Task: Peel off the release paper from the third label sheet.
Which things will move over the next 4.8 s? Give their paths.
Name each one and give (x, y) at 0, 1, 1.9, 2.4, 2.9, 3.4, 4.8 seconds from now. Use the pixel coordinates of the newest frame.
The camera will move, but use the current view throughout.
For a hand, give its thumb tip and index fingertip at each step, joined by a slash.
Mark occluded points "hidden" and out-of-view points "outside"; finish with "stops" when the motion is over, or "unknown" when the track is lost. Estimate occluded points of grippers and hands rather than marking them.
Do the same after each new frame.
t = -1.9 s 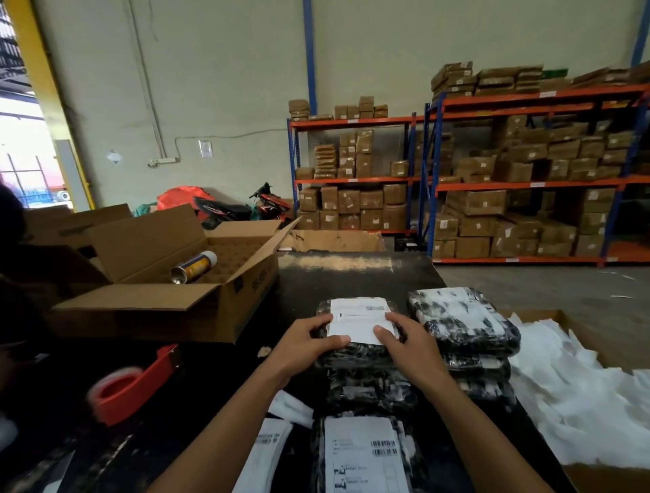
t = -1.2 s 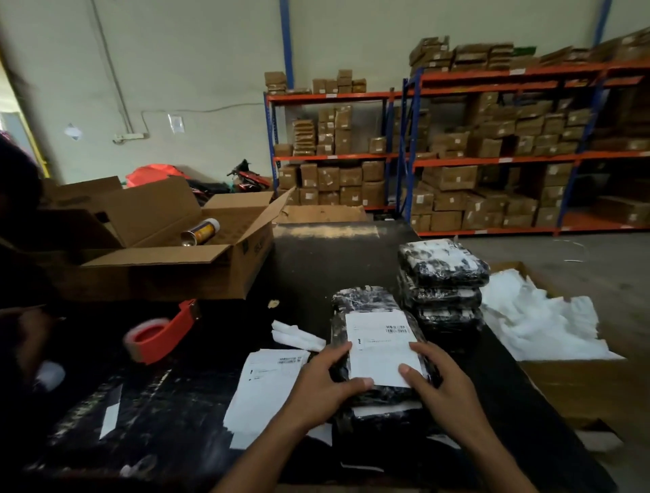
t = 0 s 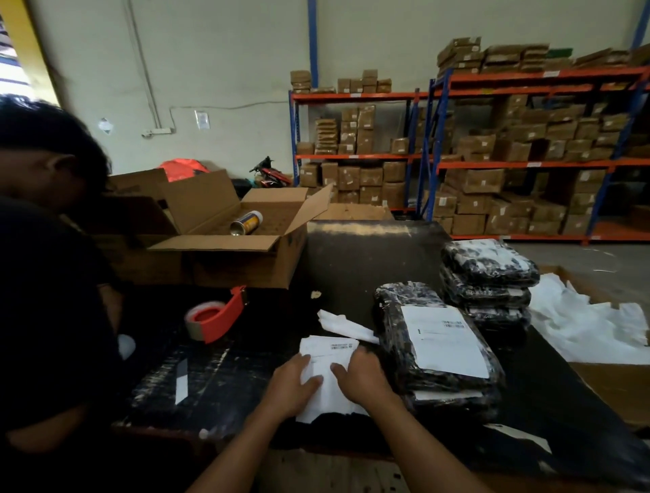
white shipping label: (328, 371) (328, 313) (373, 298) (375, 305) (374, 306) (383, 298) (414, 350)
left hand: (322, 374)/(310, 352) (302, 360)/(312, 329) (367, 259)/(370, 236) (375, 267)/(379, 238) (377, 267)/(382, 239) (382, 264)/(369, 226) (416, 284)/(424, 262)
right hand: (334, 362)/(356, 353) (351, 309)/(348, 316) (424, 258)/(418, 245) (431, 268)/(423, 247) (433, 273)/(421, 244) (416, 278)/(414, 243) (419, 278)/(428, 246)

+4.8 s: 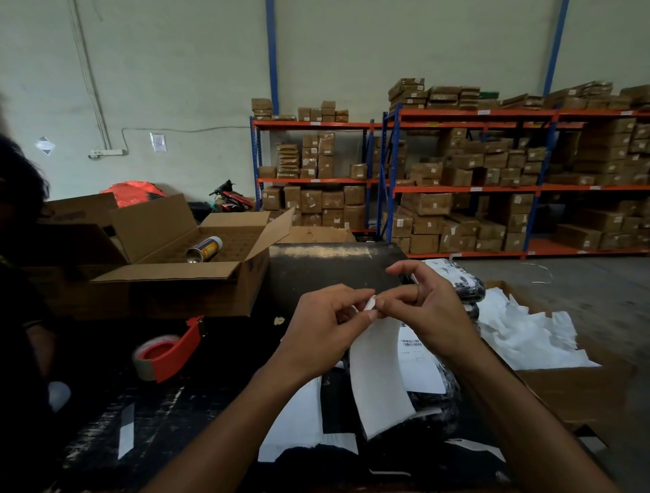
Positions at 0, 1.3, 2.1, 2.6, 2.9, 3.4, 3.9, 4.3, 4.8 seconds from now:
white shipping label: (378, 371) (327, 308) (263, 308) (265, 305) (260, 301) (270, 261) (258, 253) (262, 263) (261, 265)
white release paper: hidden (369, 318) (391, 279) (330, 308) (310, 321) (297, 308) (284, 299) (297, 297) (309, 309)
left hand: (374, 306)/(380, 285) (287, 278)/(268, 263) (229, 277)/(214, 272) (238, 270)/(226, 264) (242, 270)/(234, 266) (260, 244)/(249, 239) (248, 234)/(236, 229) (242, 235)/(230, 230) (242, 237)/(227, 231)
right hand: (376, 300)/(383, 270) (381, 313)/(392, 289) (391, 264)/(392, 242) (319, 296)/(307, 291) (307, 319)/(300, 316) (304, 314)/(294, 311) (296, 334)/(306, 325) (287, 305)/(298, 307) (285, 300)/(287, 284)

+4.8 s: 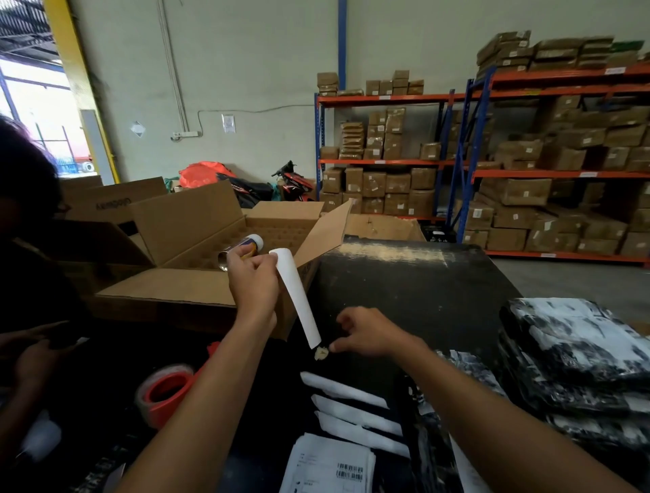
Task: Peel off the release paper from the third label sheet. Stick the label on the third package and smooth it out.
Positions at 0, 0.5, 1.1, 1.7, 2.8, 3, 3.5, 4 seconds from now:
white shipping label: (298, 295) (361, 294) (457, 319) (451, 372) (450, 388) stops
left hand: (273, 254)/(254, 243) (342, 268)/(321, 256) (431, 323)/(427, 318) (424, 367)/(420, 358) (442, 371)/(431, 337) (439, 374)/(423, 350) (433, 365)/(414, 345) (442, 382)/(418, 350)
right hand: (329, 347)/(335, 317) (361, 304)/(368, 263) (480, 315)/(480, 305) (480, 367)/(474, 355) (456, 371)/(444, 346) (454, 373)/(459, 358) (451, 358)/(460, 349) (446, 373)/(459, 348)

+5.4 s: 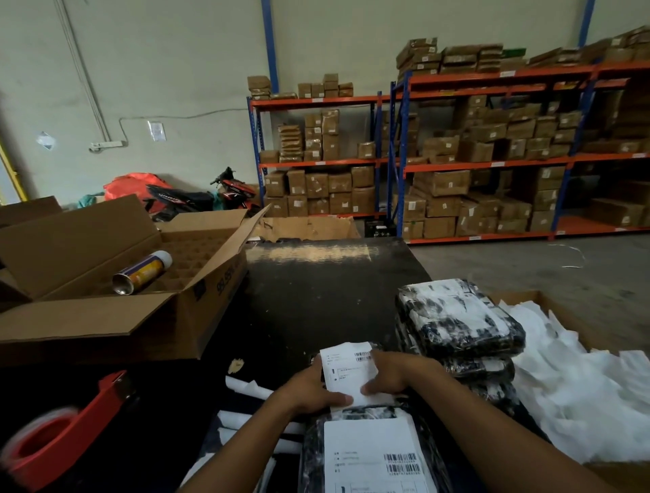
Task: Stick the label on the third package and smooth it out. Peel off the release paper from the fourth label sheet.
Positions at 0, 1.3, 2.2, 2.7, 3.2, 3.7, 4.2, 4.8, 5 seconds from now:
black plastic-wrapped package: (353, 386) (382, 457) outside stops
white shipping label: (351, 373) (381, 449) outside stops
white shipping label: (259, 488) (259, 488) (254, 470) (265, 461) (254, 388) (328, 349) (360, 356) (365, 366) (365, 369)
left hand: (350, 399)/(334, 355) outside/(347, 380) outside outside (108, 481)/(151, 481) (181, 466)/(198, 403) (297, 443)/(320, 381) (334, 450)/(361, 397) (333, 455)/(365, 398)
right hand: (359, 389)/(370, 357) (382, 479)/(408, 384) outside outside outside (368, 470)/(360, 432) outside/(499, 450) outside/(514, 469) outside/(511, 472)

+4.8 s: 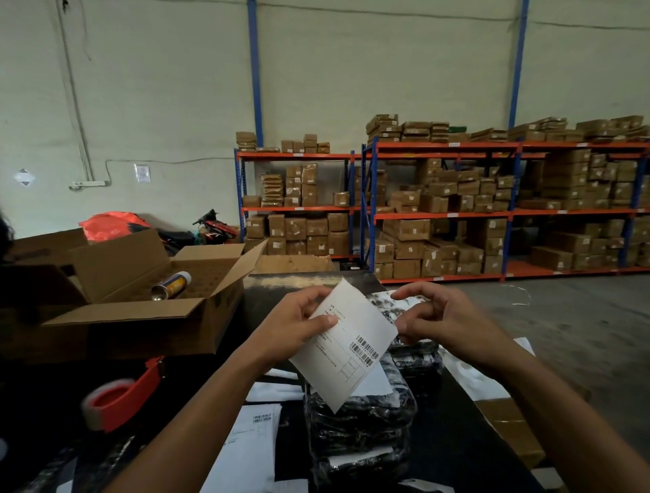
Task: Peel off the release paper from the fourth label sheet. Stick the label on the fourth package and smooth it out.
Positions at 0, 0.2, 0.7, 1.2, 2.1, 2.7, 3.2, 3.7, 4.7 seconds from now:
white shipping label: (343, 345) (343, 347) (342, 347) (346, 346) (374, 360) (372, 287) (285, 276) (205, 295) (299, 242)
white release paper: hidden hidden hidden hidden hidden (411, 303) (384, 286) (289, 310) (310, 277)
left hand: (334, 315)/(344, 297) (334, 317)/(346, 298) (335, 318)/(347, 299) (368, 305)/(363, 280) (367, 301)/(358, 272) (323, 259)/(301, 236) (232, 270)/(208, 266) (190, 273)/(179, 265) (289, 238)/(280, 230)
right hand: (399, 329)/(390, 301) (398, 328)/(389, 300) (396, 338)/(385, 306) (385, 321)/(399, 298) (392, 311)/(403, 298) (422, 290)/(435, 269) (423, 276)/(428, 261) (286, 291)/(278, 282) (307, 261)/(304, 246)

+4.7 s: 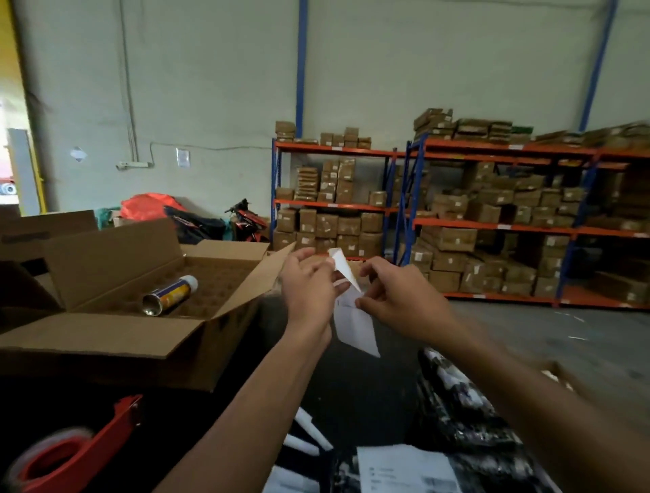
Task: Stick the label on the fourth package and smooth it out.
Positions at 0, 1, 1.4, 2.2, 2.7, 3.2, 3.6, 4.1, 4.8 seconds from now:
white shipping label: (344, 270) (509, 326) (485, 357) (478, 369) (471, 372) (474, 375) (474, 374) (485, 370) (493, 373)
left hand: (328, 258)/(315, 244) (488, 331)/(470, 304) (462, 367)/(445, 328) (465, 358)/(447, 326) (441, 342)/(432, 326) (460, 348)/(442, 332) (453, 348)/(438, 338) (486, 368)/(449, 346) (475, 393)/(462, 363)
right hand: (353, 300)/(350, 274) (533, 325)/(525, 313) (503, 357)/(497, 346) (487, 358)/(476, 330) (475, 347)/(473, 329) (468, 347)/(463, 327) (473, 348)/(473, 331) (488, 364)/(485, 342) (530, 400)/(514, 362)

